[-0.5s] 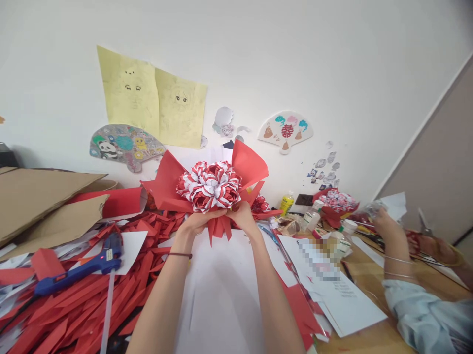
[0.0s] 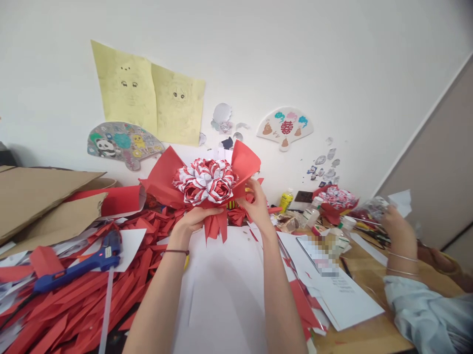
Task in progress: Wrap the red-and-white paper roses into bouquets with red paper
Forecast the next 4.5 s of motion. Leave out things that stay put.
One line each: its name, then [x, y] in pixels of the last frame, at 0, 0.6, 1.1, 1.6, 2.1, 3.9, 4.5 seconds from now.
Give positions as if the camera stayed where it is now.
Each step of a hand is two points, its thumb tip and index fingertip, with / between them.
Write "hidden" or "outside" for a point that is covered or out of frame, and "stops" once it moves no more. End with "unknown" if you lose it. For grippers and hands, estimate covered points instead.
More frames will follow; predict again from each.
paper rose bouquet in red wrapping: [208, 187] [214, 193] [224, 190] [221, 187] stops
left hand: [224, 212]/[222, 209] [227, 223]/[230, 215] [232, 219]/[236, 210] [230, 215]/[234, 208] [229, 215]/[233, 210] [226, 212]/[225, 205] [228, 212]/[227, 208]
right hand: [238, 195]/[242, 180] [246, 209]/[244, 207] [256, 199]/[252, 200] [254, 201]/[246, 201] [255, 198]/[239, 192] unknown

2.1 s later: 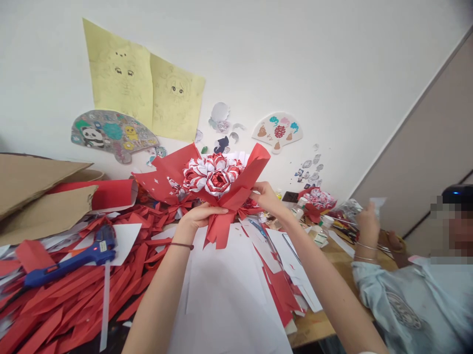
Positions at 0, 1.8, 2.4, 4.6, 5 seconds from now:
paper rose bouquet in red wrapping: [220, 185] [217, 185] [217, 184] [242, 181] [226, 178]
left hand: [227, 212]/[230, 207] [222, 209]/[221, 202] [224, 209]/[222, 205] [237, 204]/[231, 195] [234, 203]/[232, 198]

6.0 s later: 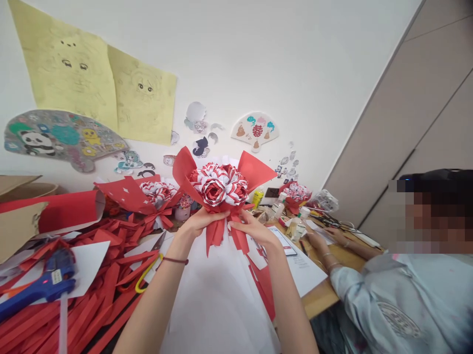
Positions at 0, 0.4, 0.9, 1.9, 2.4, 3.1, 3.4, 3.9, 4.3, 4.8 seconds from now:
paper rose bouquet in red wrapping: [220, 191] [215, 185] [238, 197] [251, 202] [253, 203] [234, 207] stops
folded red wrapping paper: [238, 228] [236, 230] [224, 205] [230, 209] [234, 212] [215, 213] [217, 211] [219, 211] [215, 214] [215, 214]
left hand: [230, 213]/[229, 205] [227, 209]/[225, 202] [236, 227]/[231, 220] [227, 216]/[224, 213] [231, 218]/[229, 218] [218, 224]/[217, 223] [218, 223]/[218, 220] [219, 223]/[219, 218] [217, 225]/[214, 225] [202, 224]/[200, 225]
right hand: [231, 223]/[228, 208] [233, 229]/[244, 208] [224, 216]/[225, 205] [232, 218]/[233, 209] [230, 219]/[227, 213] [219, 221]/[217, 215] [218, 223]/[217, 216] [221, 224]/[218, 217] [217, 228]/[215, 221] [216, 231]/[215, 219]

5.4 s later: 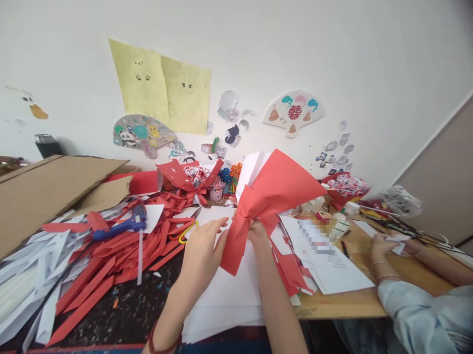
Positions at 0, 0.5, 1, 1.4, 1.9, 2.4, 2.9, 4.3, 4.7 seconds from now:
paper rose bouquet in red wrapping: [268, 194] [260, 192] [238, 192] [240, 192] [240, 191] [232, 194] [219, 196] [236, 191] [228, 196]
folded red wrapping paper: [245, 211] [238, 212] [223, 204] [225, 203] [226, 204] [214, 205] [206, 213] [196, 235] [196, 250]
left hand: [227, 230]/[230, 221] [206, 245]/[211, 239] [207, 257]/[214, 235] [201, 256]/[214, 234] [198, 256]/[210, 231] [218, 236]/[209, 217] [209, 221]/[211, 217] [189, 225]/[192, 217] [188, 244]/[191, 229]
right hand: [242, 223]/[237, 206] [239, 224]/[236, 210] [228, 217]/[227, 208] [228, 217]/[226, 207] [228, 216]/[229, 203] [221, 221]/[222, 212] [217, 223]/[219, 214] [231, 226]/[233, 220] unknown

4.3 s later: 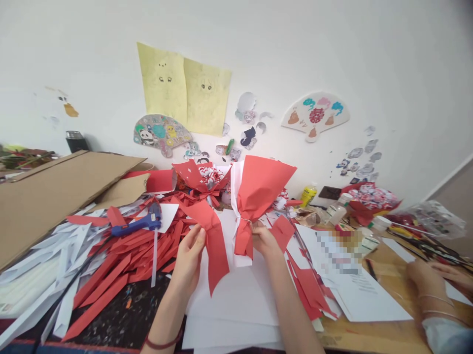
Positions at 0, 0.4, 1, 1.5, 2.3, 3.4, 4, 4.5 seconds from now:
paper rose bouquet in red wrapping: [255, 195] [246, 200] [233, 209] [253, 209] stops
folded red wrapping paper: [212, 239] [217, 255] [209, 259] [210, 271] [222, 257] [226, 269] stops
blue hot glue gun: [144, 222] [144, 222] [144, 222] [144, 222] [144, 222] [152, 233] [144, 239] [140, 231]
narrow red paper strip: hidden hidden hidden hidden hidden hidden [169, 208] [158, 198]
left hand: [207, 229]/[209, 220] [207, 249]/[209, 233] [196, 253]/[201, 237] [195, 256]/[204, 241] [174, 258]/[176, 237] [124, 242]/[146, 221] [118, 250]/[137, 228] [115, 244]/[131, 221]

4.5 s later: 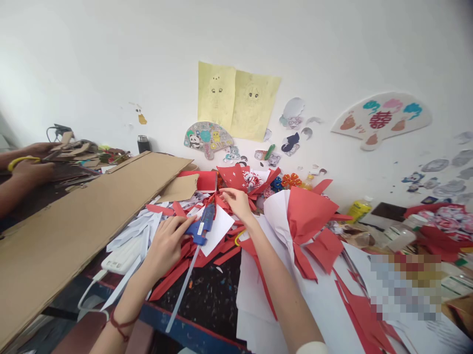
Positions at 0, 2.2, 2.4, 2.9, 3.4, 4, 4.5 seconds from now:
paper rose bouquet in red wrapping: [302, 220] hidden [299, 219] [300, 211] [295, 209] stops
blue hot glue gun: [202, 225] hidden [283, 257] [294, 258] [296, 257] [293, 258] [297, 262]

